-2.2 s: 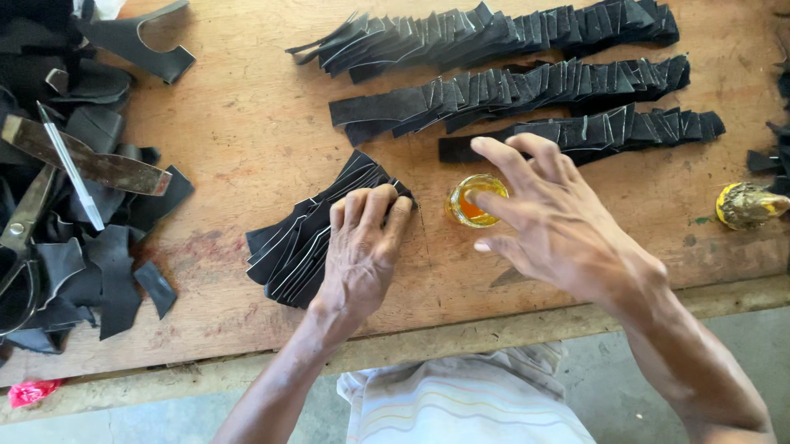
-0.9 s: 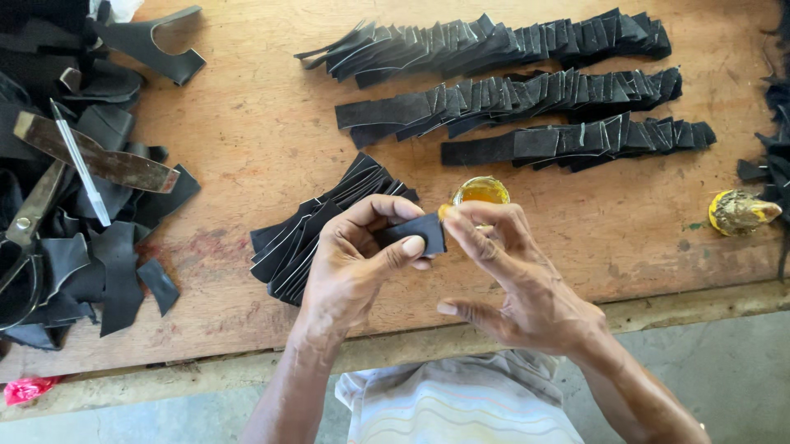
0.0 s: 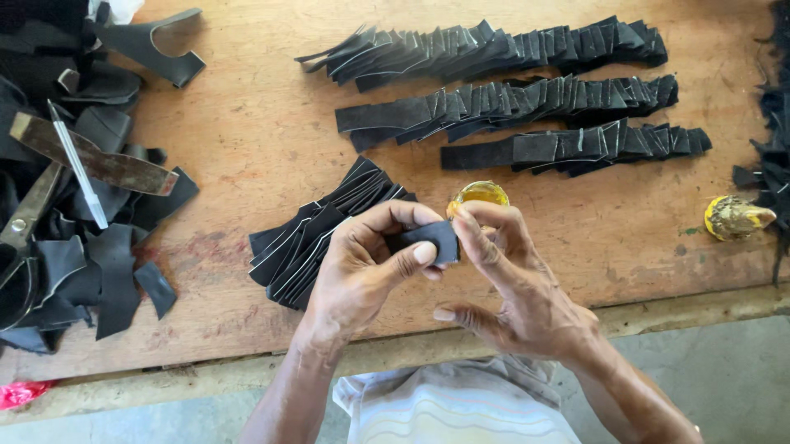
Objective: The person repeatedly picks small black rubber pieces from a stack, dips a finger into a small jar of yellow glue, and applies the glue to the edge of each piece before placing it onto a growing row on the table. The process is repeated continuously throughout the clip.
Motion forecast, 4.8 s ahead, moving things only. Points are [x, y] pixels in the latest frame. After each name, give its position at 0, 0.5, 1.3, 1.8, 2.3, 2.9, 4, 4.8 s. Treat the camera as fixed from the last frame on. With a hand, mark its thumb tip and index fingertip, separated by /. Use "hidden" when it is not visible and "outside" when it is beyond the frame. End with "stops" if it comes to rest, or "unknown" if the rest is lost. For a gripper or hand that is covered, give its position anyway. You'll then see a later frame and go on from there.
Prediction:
small black rubber strip: [425, 242] [439, 248] [368, 123] [384, 122] [387, 115] stops
left hand: [430, 248]/[434, 221] [440, 249]/[432, 233] [371, 133]/[356, 121] [399, 143]/[396, 120] [336, 247]/[342, 227] [348, 273]/[348, 253] [407, 260]/[396, 232] [412, 251]/[416, 229]
right hand: [446, 323]/[461, 225] [468, 275]/[547, 161] [541, 294]/[623, 198] [512, 291]/[552, 219] [528, 260]/[563, 199] [493, 265]/[484, 214] [465, 336]/[459, 253] [451, 347]/[440, 261]

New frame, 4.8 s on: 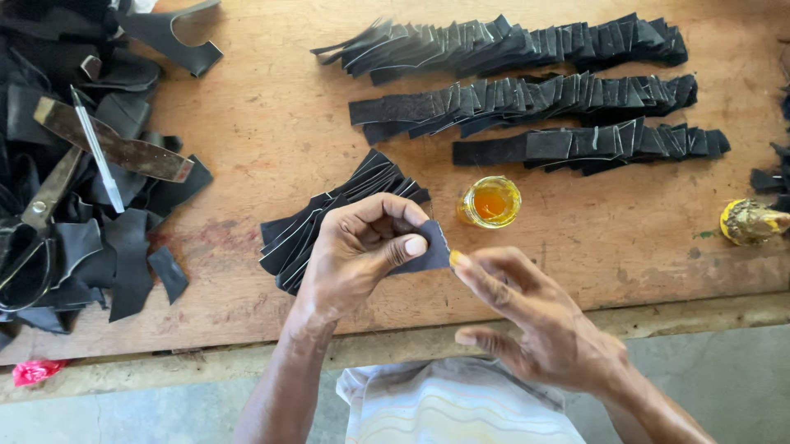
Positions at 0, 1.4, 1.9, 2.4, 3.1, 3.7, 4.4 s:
small black rubber strip: [415, 248] [387, 110] stops
small black rubber strip: hidden hidden hidden hidden [408, 227] [420, 226] [425, 223]
left hand: [423, 245]/[427, 224] [390, 168]/[389, 168] [382, 242]/[398, 205] [394, 232]/[405, 218] [408, 230]/[381, 201] [418, 228]/[416, 205] [426, 224]/[424, 202]
right hand: [458, 343]/[451, 256] [575, 244]/[594, 202] [531, 236]/[538, 167] [501, 257]/[489, 209] [542, 268]/[573, 205] [459, 318]/[466, 234] [456, 302]/[463, 219]

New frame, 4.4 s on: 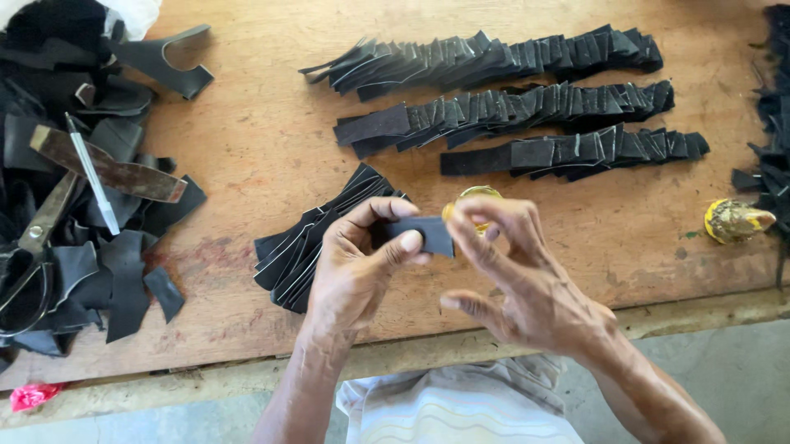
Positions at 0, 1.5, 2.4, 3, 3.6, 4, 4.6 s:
small black rubber strip: [413, 234] [369, 127] stops
small black rubber strip: hidden hidden hidden [345, 260] [401, 259] [404, 255] [392, 246]
left hand: [415, 235]/[413, 213] [343, 239]/[341, 230] [343, 275]/[335, 261] [350, 262]/[350, 246] [408, 258]/[416, 237] [410, 255]/[417, 231] [398, 235]/[405, 224]
right hand: [448, 310]/[450, 229] [480, 220]/[453, 109] [486, 257]/[484, 220] [471, 250]/[492, 153] [441, 324]/[432, 236] [435, 304]/[435, 225] [440, 325]/[433, 254]

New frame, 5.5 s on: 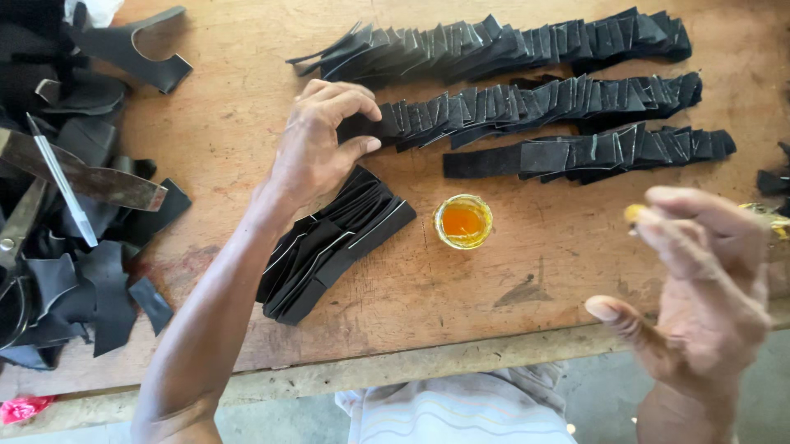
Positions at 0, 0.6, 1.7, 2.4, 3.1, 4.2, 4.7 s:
small black rubber strip: hidden hidden [356, 242] [388, 247] [391, 251] [357, 124] [352, 124]
left hand: [380, 145]/[378, 117] [379, 245]/[382, 220] [377, 247]/[342, 208] [399, 245]/[395, 220] [402, 237]/[403, 223] [356, 156]/[357, 135] [335, 282]/[323, 264]
right hand: [592, 305]/[637, 229] [493, 278]/[478, 218] [517, 300]/[541, 235] [441, 319]/[441, 253] [433, 318]/[437, 249] [512, 197]/[484, 183] [512, 278]/[508, 217]

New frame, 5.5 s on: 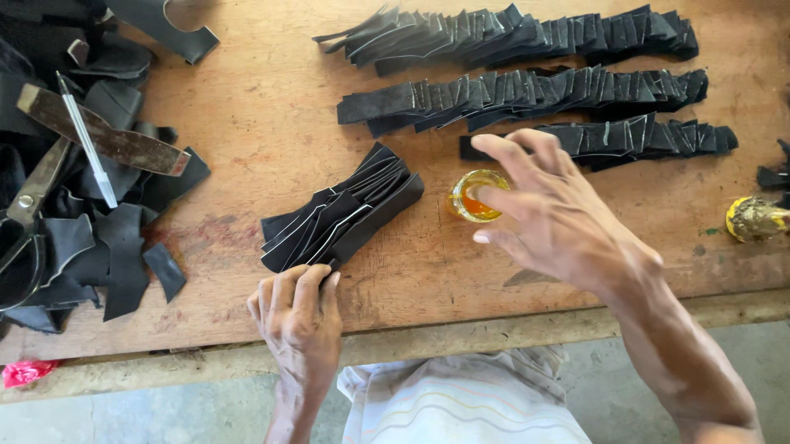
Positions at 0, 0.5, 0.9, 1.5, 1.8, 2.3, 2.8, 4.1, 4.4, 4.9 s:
small black rubber strip: hidden [316, 270] [392, 242] [413, 244] [404, 234] [405, 223] [365, 169] [376, 101] stops
left hand: [335, 278]/[325, 267] [332, 274]/[321, 261] [398, 241]/[393, 224] [416, 243]/[416, 222] [409, 232]/[408, 216] [403, 214]/[402, 207] [382, 191]/[365, 174] [371, 232]/[367, 201] [356, 246]/[373, 203] [373, 232]/[358, 226]
right hand: [483, 246]/[483, 202] [522, 261]/[526, 229] [463, 330]/[458, 241] [448, 299]/[452, 225] [444, 318]/[439, 255] [448, 318]/[441, 258] [572, 266]/[627, 196] [498, 256]/[488, 198] [480, 239]/[474, 198] [515, 245]/[519, 209]

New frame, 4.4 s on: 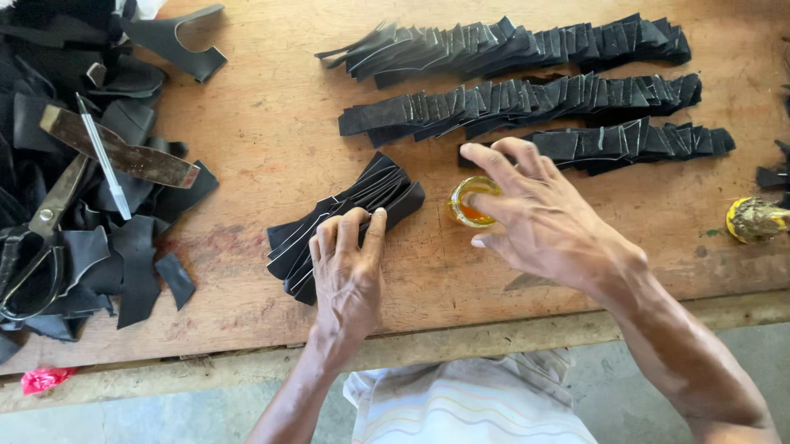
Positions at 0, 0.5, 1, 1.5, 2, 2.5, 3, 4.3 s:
long seamed black rubber strip: hidden [371, 228] [354, 226] [375, 230] [378, 225] [371, 235] [469, 262] [351, 114]
left hand: [360, 254]/[376, 211] [375, 239]/[360, 234] [388, 233]/[379, 207] [408, 234]/[396, 204] [411, 230]/[398, 204] [409, 237]/[389, 210] [420, 315]/[454, 255] [346, 135]/[362, 110]
right hand: [481, 245]/[474, 205] [515, 250]/[517, 214] [465, 324]/[466, 237] [439, 308]/[448, 226] [440, 316]/[438, 258] [452, 333]/[482, 249] [515, 268]/[561, 167] [570, 271]/[625, 184]

